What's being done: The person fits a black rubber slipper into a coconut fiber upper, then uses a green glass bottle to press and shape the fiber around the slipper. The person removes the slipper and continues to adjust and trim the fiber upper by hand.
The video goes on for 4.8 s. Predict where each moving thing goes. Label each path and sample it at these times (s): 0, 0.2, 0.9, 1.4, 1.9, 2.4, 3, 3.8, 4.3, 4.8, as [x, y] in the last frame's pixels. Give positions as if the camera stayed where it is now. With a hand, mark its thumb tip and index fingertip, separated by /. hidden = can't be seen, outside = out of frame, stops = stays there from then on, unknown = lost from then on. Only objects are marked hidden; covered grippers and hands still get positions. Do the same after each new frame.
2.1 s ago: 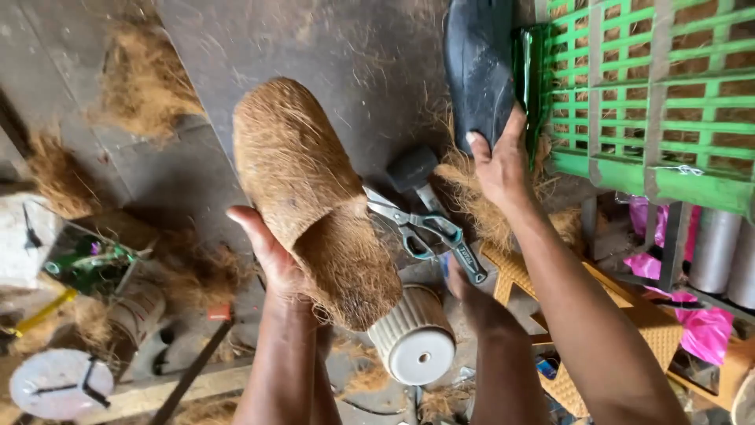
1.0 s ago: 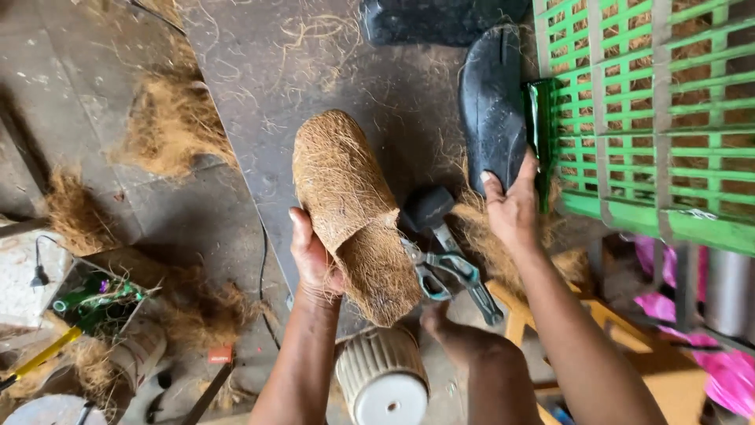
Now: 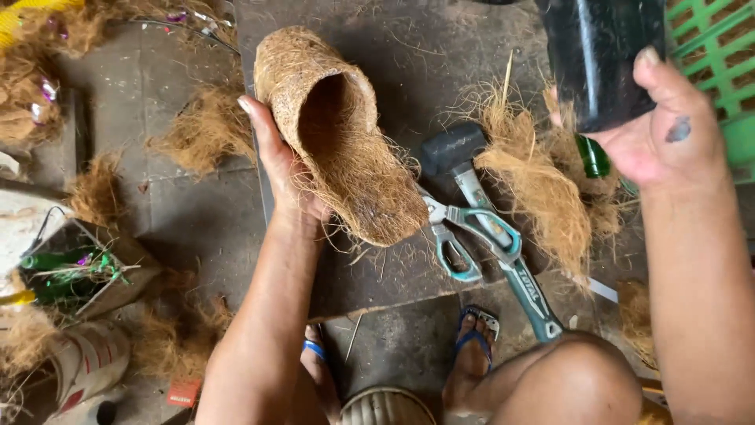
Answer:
brown coconut fiber slipper: [333, 136] [316, 179] [276, 224] [323, 220] [350, 224] [333, 233] [345, 235] [330, 253] [343, 224] [341, 272]
black shoe-shaped form: [602, 57] [652, 58] [447, 319] [414, 324] [418, 331] [423, 346] [419, 347] [416, 339] [416, 354] [412, 345]
left hand: [244, 102]/[314, 67] [211, 149]/[296, 107] [194, 260]/[280, 171] [259, 259]/[327, 188] [283, 270]/[361, 198] [166, 262]/[310, 148] [253, 207]/[313, 160] [229, 227]/[291, 168] [255, 211]/[311, 151] [275, 300]/[313, 173]
right hand: [634, 64]/[590, 37] [694, 102]/[630, 45] [529, 393]/[518, 328] [465, 409]/[482, 335] [454, 421]/[491, 354] outside/[498, 362] outside/[488, 361] [480, 402]/[503, 344] [443, 417]/[485, 373] [451, 399]/[476, 342]

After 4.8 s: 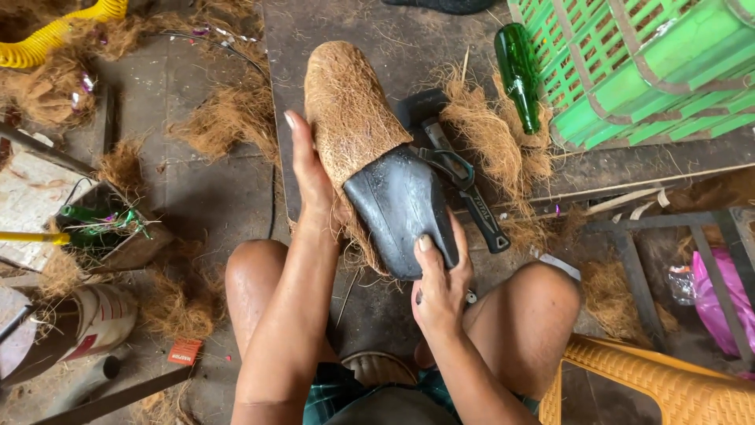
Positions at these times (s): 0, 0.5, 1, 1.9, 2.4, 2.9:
brown coconut fiber slipper: [350, 124] [367, 124] [365, 140] [353, 127] [373, 115] [351, 131]
black shoe-shaped form: [396, 207] [403, 198] [400, 214] [372, 218] [384, 196] [359, 183]
left hand: [321, 86]/[333, 78] [338, 117]/[349, 109] [329, 123]/[354, 107] [368, 203]/[364, 160] [387, 209]/[352, 169] [397, 231]/[337, 189]
right hand: [423, 241]/[441, 206] [423, 227]/[448, 194] [421, 240]/[443, 211] [372, 274]/[412, 177] [381, 227]/[424, 162] [344, 202]/[391, 157]

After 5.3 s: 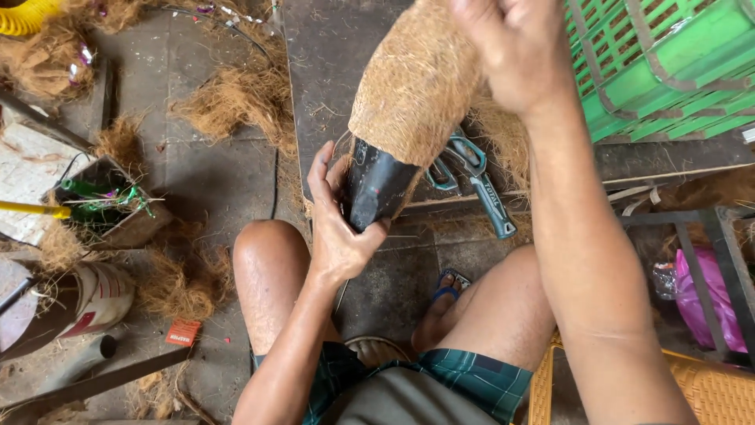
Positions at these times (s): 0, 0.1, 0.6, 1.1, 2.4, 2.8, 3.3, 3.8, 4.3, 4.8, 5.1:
brown coconut fiber slipper: [415, 92] [416, 105] [431, 140] [435, 153] [417, 163] [443, 194] [465, 171] [565, 216] [485, 215] [473, 225] [473, 229]
black shoe-shaped form: [377, 183] [382, 187] [364, 210] [384, 247] [354, 257] [366, 274] [416, 258] [529, 296] [465, 280] [451, 270] [437, 264]
left hand: [382, 221]/[333, 145] [381, 226]/[335, 149] [360, 256]/[323, 176] [376, 282]/[359, 203] [348, 256]/[331, 242] [365, 287]/[343, 258] [443, 279]/[386, 248] [544, 331]/[513, 290] [473, 323]/[457, 277] [460, 304]/[439, 276] [435, 293]/[422, 266]
right hand: [434, 11]/[483, 52] [430, 35]/[442, 18] [462, 73]/[446, 46] [475, 205]/[468, 131] [465, 242]/[460, 168] [521, 174]/[513, 87] [597, 130]/[570, 124] [672, 176]/[660, 132] [529, 190]/[500, 173] [493, 192]/[482, 171] [512, 199]/[481, 186]

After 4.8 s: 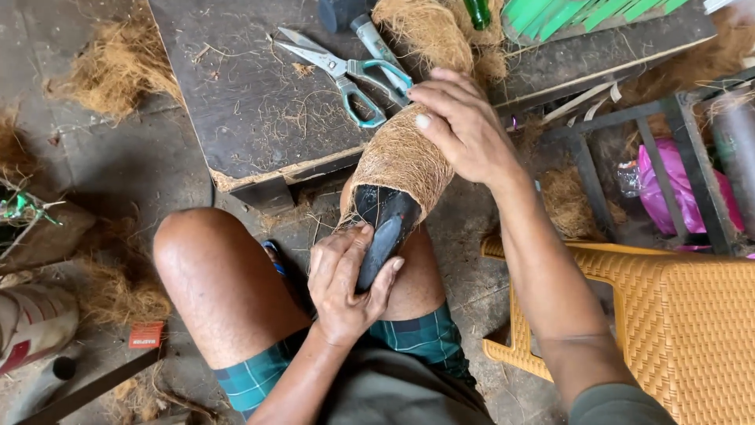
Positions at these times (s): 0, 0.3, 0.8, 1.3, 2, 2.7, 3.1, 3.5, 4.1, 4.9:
brown coconut fiber slipper: [403, 163] [396, 168] [379, 165] [295, 193] [271, 218] [251, 231] [250, 229] [259, 247] [257, 226] [273, 210]
black shoe-shaped form: [383, 222] [360, 220] [335, 222] [239, 240] [221, 264] [220, 269] [220, 264] [224, 273] [209, 266] [223, 240]
green glass bottle: [477, 12] [477, 12] outside outside [471, 40] [290, 187] [288, 194] [244, 208] [283, 161] [309, 177]
left hand: [400, 259]/[369, 232] [363, 254]/[343, 226] [345, 253]/[316, 231] [239, 297]/[219, 258] [227, 299]/[201, 271] [228, 299]/[209, 277] [228, 292]/[203, 270] [225, 307]/[209, 279] [218, 289]/[193, 264] [217, 237]/[195, 215]
right hand: [422, 117]/[410, 94] [442, 122]/[412, 113] outside [485, 1]/outside [480, 112]/[496, 66] [369, 241]/[312, 226] [355, 266]/[324, 217] [355, 253]/[275, 209] [352, 229]/[344, 131] [336, 261]/[347, 224]

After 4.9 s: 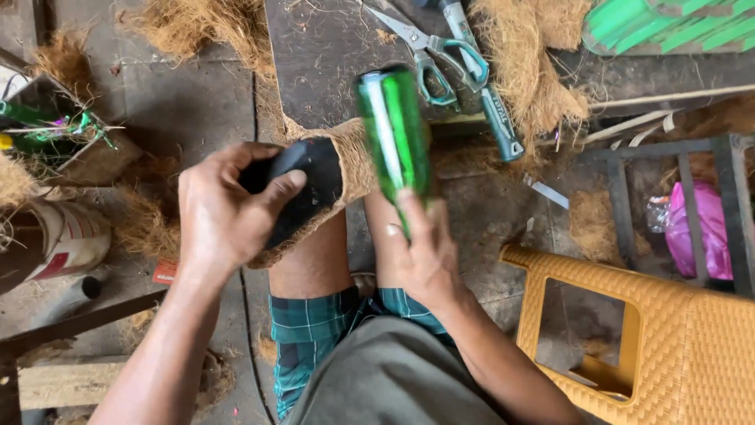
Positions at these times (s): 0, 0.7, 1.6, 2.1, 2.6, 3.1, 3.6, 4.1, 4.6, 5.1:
brown coconut fiber slipper: [352, 163] [341, 164] [298, 188] [225, 229] [105, 352] [117, 351] [148, 325] [211, 267] [220, 236] [242, 216]
black shoe-shaped form: [301, 183] [284, 195] [255, 235] [197, 271] [101, 404] [118, 406] [133, 377] [187, 324] [180, 302] [195, 291]
green glass bottle: [394, 136] [400, 158] [377, 118] [275, 159] [189, 213] [156, 208] [169, 240] [188, 202] [268, 139] [311, 91]
left hand: [299, 178]/[279, 155] [279, 192]/[251, 173] [269, 272]/[252, 251] [216, 304]/[187, 285] outside/[87, 418] outside/[116, 412] [166, 404]/[126, 380] [197, 367]/[203, 325] [213, 325]/[168, 305] [225, 316]/[176, 295]
right hand: [394, 225]/[415, 189] [415, 234]/[458, 168] [438, 158]/[414, 91] [348, 203]/[323, 146] [268, 210]/[221, 162] [245, 222]/[190, 167] [266, 272]/[208, 183] [262, 247]/[228, 149] [341, 186]/[326, 118] [391, 134]/[379, 86]

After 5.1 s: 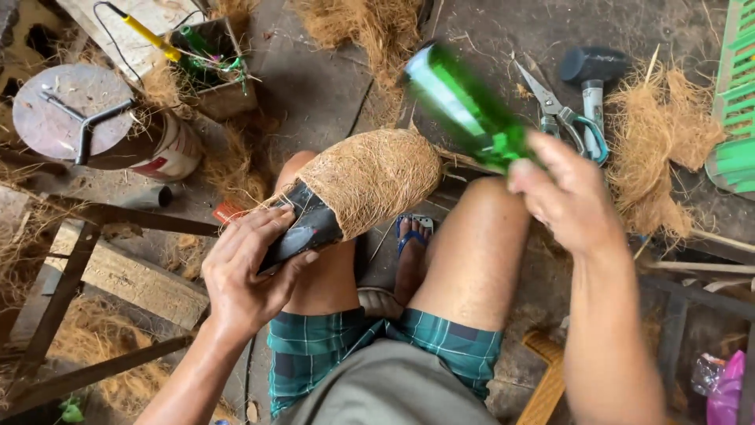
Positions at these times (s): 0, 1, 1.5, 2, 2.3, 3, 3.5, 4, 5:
brown coconut fiber slipper: [368, 179] [342, 155] [336, 160] [333, 152] [346, 150] [363, 170] [371, 194] [392, 192] [410, 186]
black shoe-shaped form: [304, 222] [292, 188] [281, 192] [289, 187] [294, 194] [329, 210] [343, 217] [351, 222] [349, 223]
green glass bottle: [462, 106] [378, 119] [360, 132] [366, 134] [402, 138] [431, 139] [393, 147] [423, 126] [655, 38]
left hand: [315, 254]/[290, 218] [298, 194]/[270, 167] [287, 187]/[263, 169] [292, 178]/[268, 164] [303, 195]/[272, 176] [342, 233]/[319, 209] [350, 243]/[340, 220] [344, 265]/[364, 235] [356, 258]/[341, 227]
right hand: [518, 168]/[519, 126] [410, 204]/[401, 176] [390, 221]/[434, 162] [379, 222]/[392, 188] [404, 223]/[449, 177] [460, 220]/[479, 147] [453, 218]/[463, 153] [485, 187]/[484, 129] [663, 64]/[699, 29]

